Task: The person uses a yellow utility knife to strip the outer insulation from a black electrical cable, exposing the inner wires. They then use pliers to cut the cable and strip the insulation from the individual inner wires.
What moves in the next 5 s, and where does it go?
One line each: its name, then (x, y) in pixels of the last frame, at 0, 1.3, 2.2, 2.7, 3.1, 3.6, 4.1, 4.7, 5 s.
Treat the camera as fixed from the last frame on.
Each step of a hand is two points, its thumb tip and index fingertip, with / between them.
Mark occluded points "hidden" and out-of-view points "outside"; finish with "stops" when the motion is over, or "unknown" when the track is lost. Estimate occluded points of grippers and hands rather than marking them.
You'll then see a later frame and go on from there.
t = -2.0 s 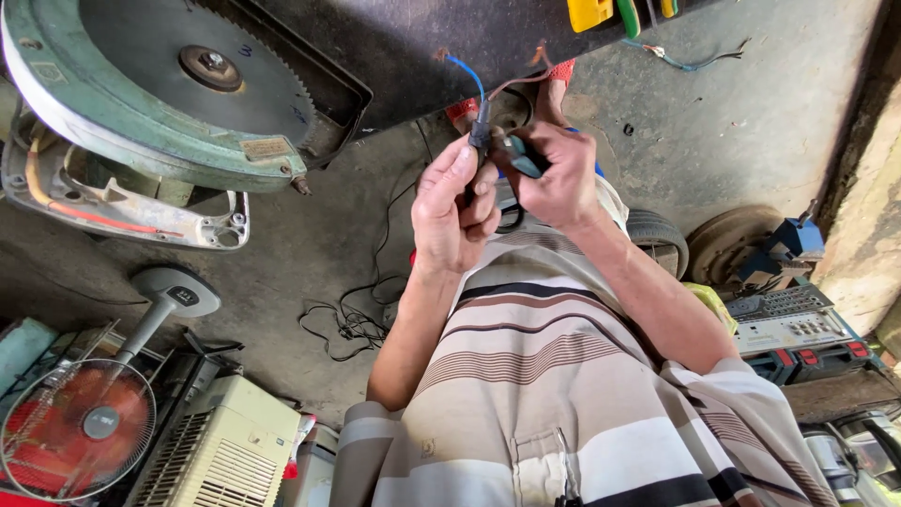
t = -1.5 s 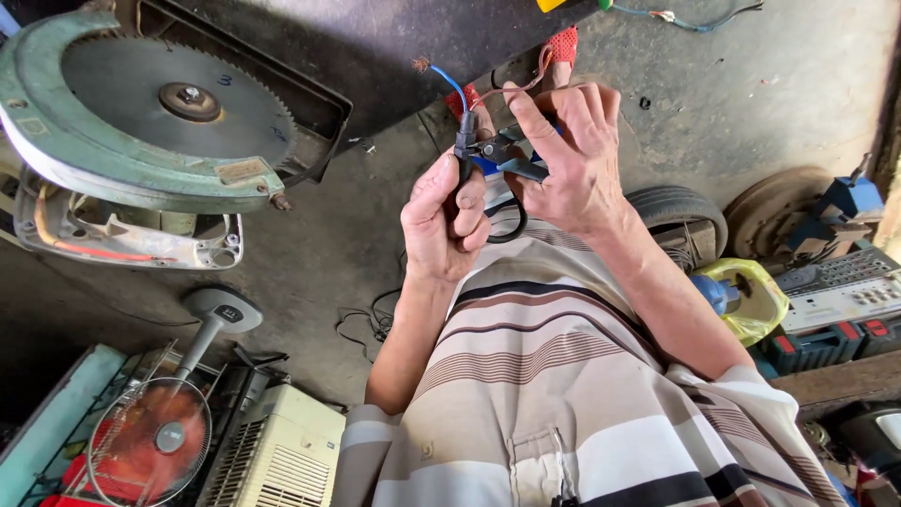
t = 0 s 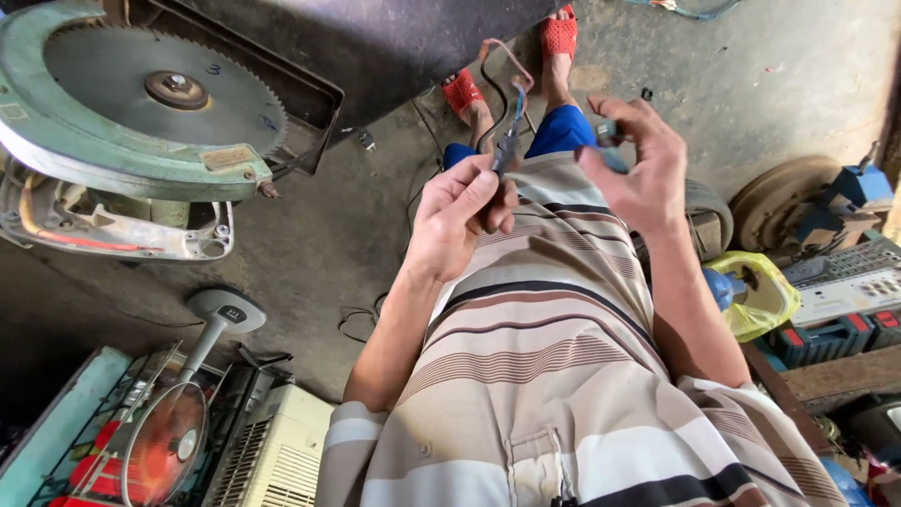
black cable with blue and brown wires: (501, 155) (496, 161) (500, 172) (498, 175) (493, 176) (493, 172) (485, 172) (474, 177) (443, 177)
blue-handled cutting pliers: (611, 144) (538, 172) (563, 184) (536, 192) (529, 191) (530, 189) (526, 190) (522, 187) (551, 181)
left hand: (491, 179)/(509, 163) (505, 187)/(493, 182) (504, 201)/(493, 199) (499, 201)/(489, 198) (488, 197)/(481, 204) (492, 196)/(481, 195) (480, 196)/(471, 195) (470, 198)/(470, 203) (448, 197)/(439, 190)
right hand: (581, 154)/(588, 117) (526, 168)/(529, 159) (569, 178)/(565, 135) (546, 187)/(542, 138) (534, 172)/(529, 141) (519, 182)/(537, 199) (531, 191)/(528, 146) (525, 174)/(528, 159) (513, 171)/(521, 182)

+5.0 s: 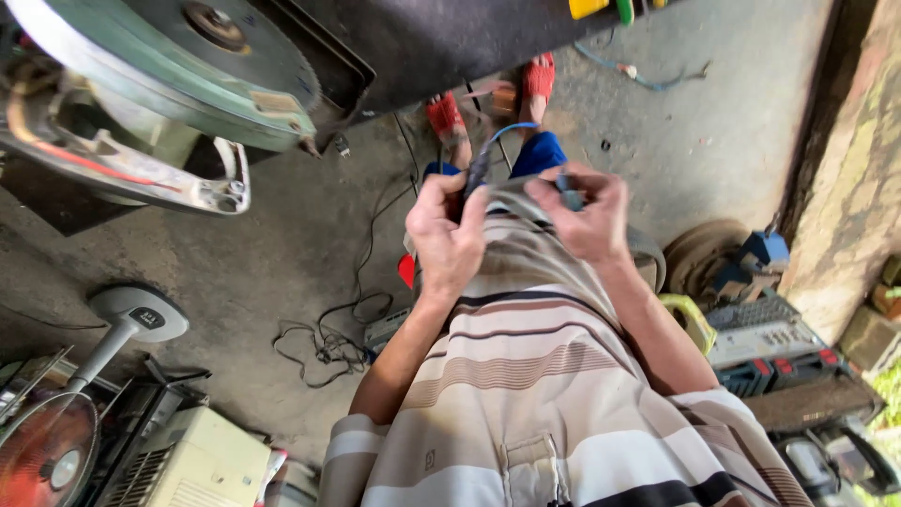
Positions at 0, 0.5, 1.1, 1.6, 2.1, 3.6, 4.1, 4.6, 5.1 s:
black cable with blue and brown wires: (477, 170) (433, 238) (577, 129) (504, 192) (458, 131) (396, 141) (417, 72) (390, 51) (378, 43)
blue-handled cutting pliers: (567, 192) outside outside stops
green circular saw: (176, 85) (176, 85) (176, 85) (190, 48) (295, 54) (319, 42) (325, 33) stops
left hand: (479, 190)/(472, 183) (434, 248)/(429, 232) (180, 223)/(144, 192) (279, 156)/(237, 143) (346, 63)/(346, 28) outside outside/(269, 9) outside/(279, 5) outside
right hand: (535, 177)/(540, 189) outside (579, 158)/(559, 136) (503, 217)/(499, 190) (452, 158)/(467, 113) (399, 138)/(381, 68) (404, 36)/(389, 35) (391, 47)/(386, 22) (371, 27)/(380, 26)

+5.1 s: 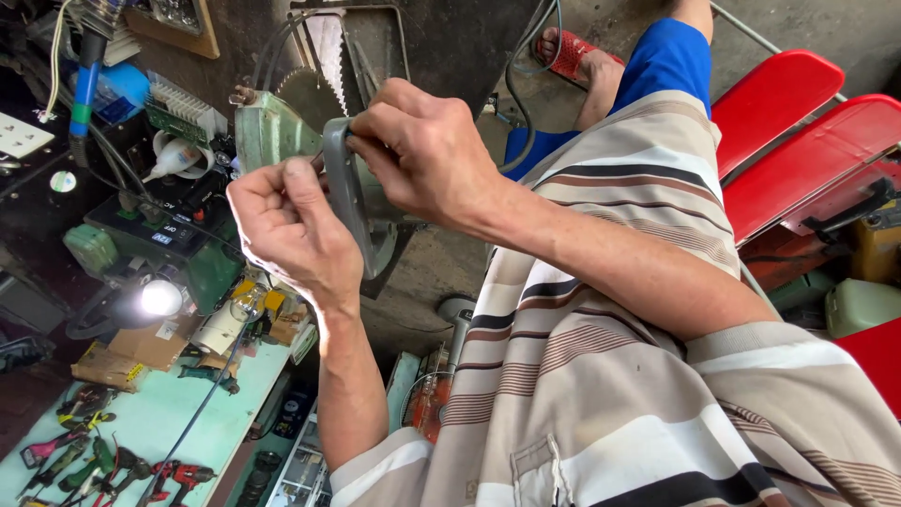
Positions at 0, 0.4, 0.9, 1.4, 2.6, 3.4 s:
black cable with blue and brown wires: (369, 145) (406, 148) (363, 139) (380, 128) (367, 138) (396, 130)
green circular saw: (331, 169) (331, 169) (329, 167) (325, 161) (335, 149) (332, 134)
left hand: (295, 167)/(296, 177) (262, 183)/(268, 199) (381, 176)/(320, 124) (355, 156)/(342, 138) (358, 157)/(310, 118) (362, 112)/(329, 85)
right hand: (356, 140)/(361, 133) (401, 181)/(385, 121) (376, 145)/(377, 125) (392, 139)/(390, 95) (381, 151)/(395, 168) (429, 129)/(435, 102)

